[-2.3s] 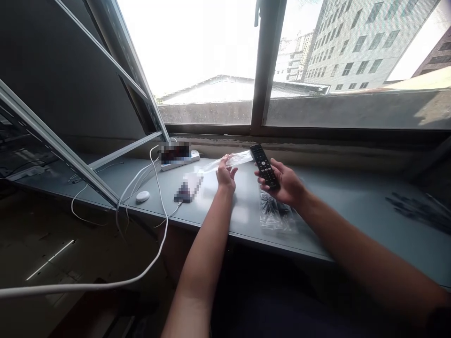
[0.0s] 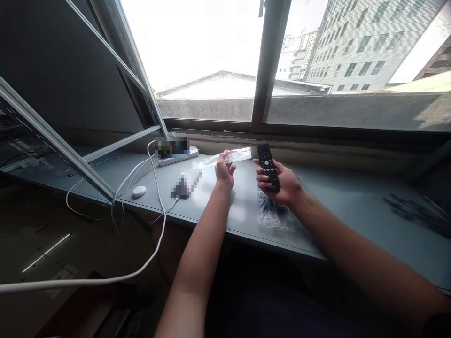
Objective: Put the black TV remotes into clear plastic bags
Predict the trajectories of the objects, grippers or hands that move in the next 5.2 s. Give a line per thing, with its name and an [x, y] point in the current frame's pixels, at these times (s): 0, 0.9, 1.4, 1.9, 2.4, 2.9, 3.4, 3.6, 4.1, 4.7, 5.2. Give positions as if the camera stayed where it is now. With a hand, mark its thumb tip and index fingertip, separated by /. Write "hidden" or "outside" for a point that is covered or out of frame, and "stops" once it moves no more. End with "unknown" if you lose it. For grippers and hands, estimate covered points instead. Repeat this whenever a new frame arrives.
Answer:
black TV remote: [268, 168] [268, 168] [265, 167] [265, 169] [264, 171] [259, 171] [260, 172] [259, 169] [258, 174] [267, 161] [259, 170]
right hand: [269, 160]/[258, 159] [268, 161]/[262, 160] [266, 163]/[258, 161] [266, 164]/[257, 161] [267, 164]/[257, 162] [264, 163]/[257, 162] [260, 168]/[259, 164] [257, 174]/[259, 164] [251, 178]/[257, 173] [267, 157]/[266, 164] [252, 175]/[251, 167]

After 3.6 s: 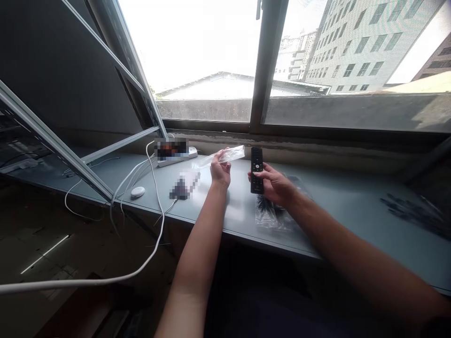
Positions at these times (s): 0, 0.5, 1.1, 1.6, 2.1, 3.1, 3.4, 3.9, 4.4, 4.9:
black TV remote: [257, 170] [255, 175] [264, 162] [257, 171] [259, 165] [248, 172] [243, 179] [241, 175] [234, 169] [239, 163]
clear plastic bag: [223, 157] [224, 158] [223, 157] [224, 157] [225, 158] [224, 152] [219, 157] [224, 153] [221, 154] [234, 155]
left hand: [223, 151]/[221, 146] [223, 151]/[222, 147] [222, 151]/[221, 147] [223, 151]/[222, 147] [223, 152]/[223, 150] [238, 152]/[239, 151] [230, 154]/[229, 153] [235, 150]/[234, 151] [233, 150]/[230, 150] [248, 153]/[244, 157]
right hand: [255, 175]/[257, 165] [248, 178]/[254, 174] [264, 157]/[264, 165] [250, 176]/[249, 168] [252, 169]/[252, 166] [246, 174]/[248, 167] [241, 181]/[243, 173] [239, 182]/[242, 182] [240, 189]/[240, 174] [243, 183]/[250, 163]

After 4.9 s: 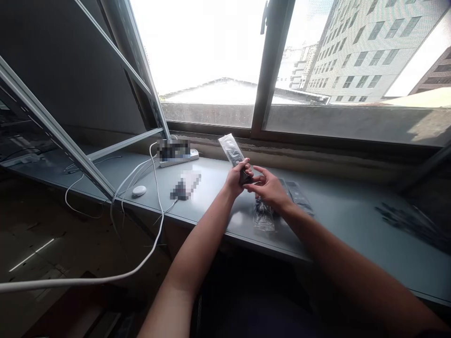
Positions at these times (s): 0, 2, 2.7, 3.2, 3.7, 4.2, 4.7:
black TV remote: [240, 167] [251, 174] [249, 191] [244, 200] [246, 196] [241, 190] [240, 190]
clear plastic bag: [235, 159] [250, 175] [249, 193] [244, 204] [245, 200] [240, 194] [239, 193]
black remote in a clear bag: [264, 206] [264, 206] [264, 206] [264, 206] [261, 199] [251, 192] [250, 192]
black remote in a clear bag: [282, 191] [282, 191] [282, 191] [282, 191] [276, 197] [263, 194] [260, 193]
black TV remote: [300, 197] [300, 197] [300, 197] [300, 197] [293, 198] [277, 192] [275, 191]
clear plastic bag: [302, 200] [302, 200] [302, 200] [302, 200] [295, 202] [277, 195] [275, 194]
left hand: [249, 157]/[245, 161] [264, 179]/[261, 176] [261, 214]/[258, 224] [241, 193]/[243, 203] [275, 216]/[270, 196] [259, 202]/[262, 187] [256, 202]/[258, 187]
right hand: [243, 187]/[250, 167] [255, 175]/[251, 166] [238, 197]/[234, 197] [250, 193]/[244, 189] [289, 215]/[280, 194] [264, 204]/[258, 184] [261, 203]/[256, 182]

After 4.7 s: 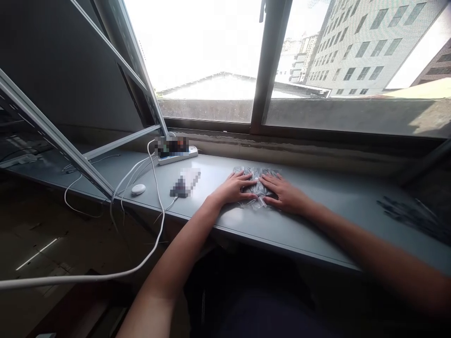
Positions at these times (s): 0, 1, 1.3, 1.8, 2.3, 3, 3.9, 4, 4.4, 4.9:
black TV remote: [275, 187] [276, 185] [276, 185] [276, 185] [276, 185] [282, 183] [288, 172] [289, 171] [279, 176] [271, 185]
clear plastic bag: [276, 190] [277, 188] [277, 188] [277, 188] [277, 188] [283, 188] [289, 177] [290, 176] [280, 180] [272, 186]
left hand: [256, 198]/[258, 183] [255, 194]/[258, 183] [255, 195]/[259, 182] [255, 193]/[259, 183] [256, 193]/[260, 184] [251, 181]/[255, 177] [243, 174]/[245, 173] [243, 173]/[245, 172] [245, 168]/[248, 164] [261, 154]/[261, 165]
right hand: [262, 198]/[256, 178] [262, 196]/[255, 180] [262, 196]/[254, 179] [261, 195]/[254, 179] [261, 195]/[254, 179] [274, 182]/[277, 170] [280, 173]/[283, 175] [279, 173]/[283, 174] [276, 178]/[277, 182] [260, 172]/[260, 178]

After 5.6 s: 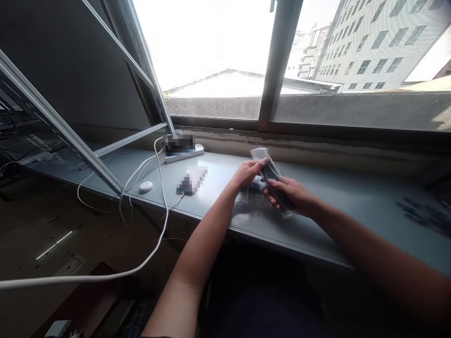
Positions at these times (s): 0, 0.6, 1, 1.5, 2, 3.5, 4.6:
black TV remote: [276, 186] [271, 183] [279, 190] [275, 188] [275, 188] [285, 185] [286, 184]
clear plastic bag: [272, 181] [263, 172] [269, 177] [262, 169] [256, 165] [245, 157] [244, 159]
left hand: [268, 159]/[265, 174] [260, 152]/[264, 159] [269, 160]/[274, 166] [262, 153]/[268, 161] [261, 152]/[267, 160] [240, 149]/[246, 147] [216, 149]/[222, 151]
right hand: [267, 180]/[268, 188] [268, 182]/[265, 190] [267, 181]/[267, 191] [266, 184]/[268, 191] [265, 183]/[266, 192] [274, 173]/[265, 170] [273, 173]/[266, 170]

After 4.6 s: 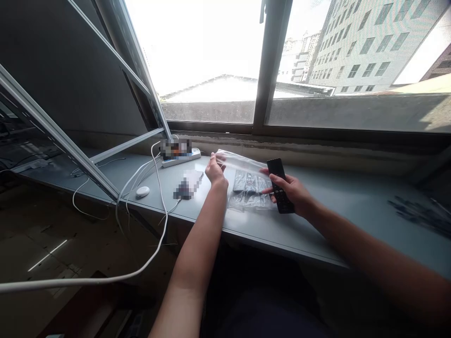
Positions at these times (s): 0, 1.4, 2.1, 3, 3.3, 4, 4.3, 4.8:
black TV remote: [280, 186] [289, 183] [282, 187] [286, 188] [285, 188] [281, 196] [280, 195] [281, 191]
clear plastic bag: [240, 162] [246, 154] [246, 162] [241, 157] [238, 156] [230, 158] [214, 182] [213, 184]
left hand: [212, 153]/[218, 154] [233, 153]/[232, 146] [231, 148]/[236, 148] [243, 153]/[246, 149] [240, 149]/[243, 148] [238, 161]/[235, 155] [226, 173]/[217, 161] [266, 166]/[261, 170]
right hand: [267, 175]/[261, 172] [286, 162]/[278, 164] [270, 180]/[262, 174] [286, 164]/[265, 171] [286, 165]/[265, 170] [273, 181]/[254, 181] [272, 180]/[256, 182] [278, 168]/[263, 181]

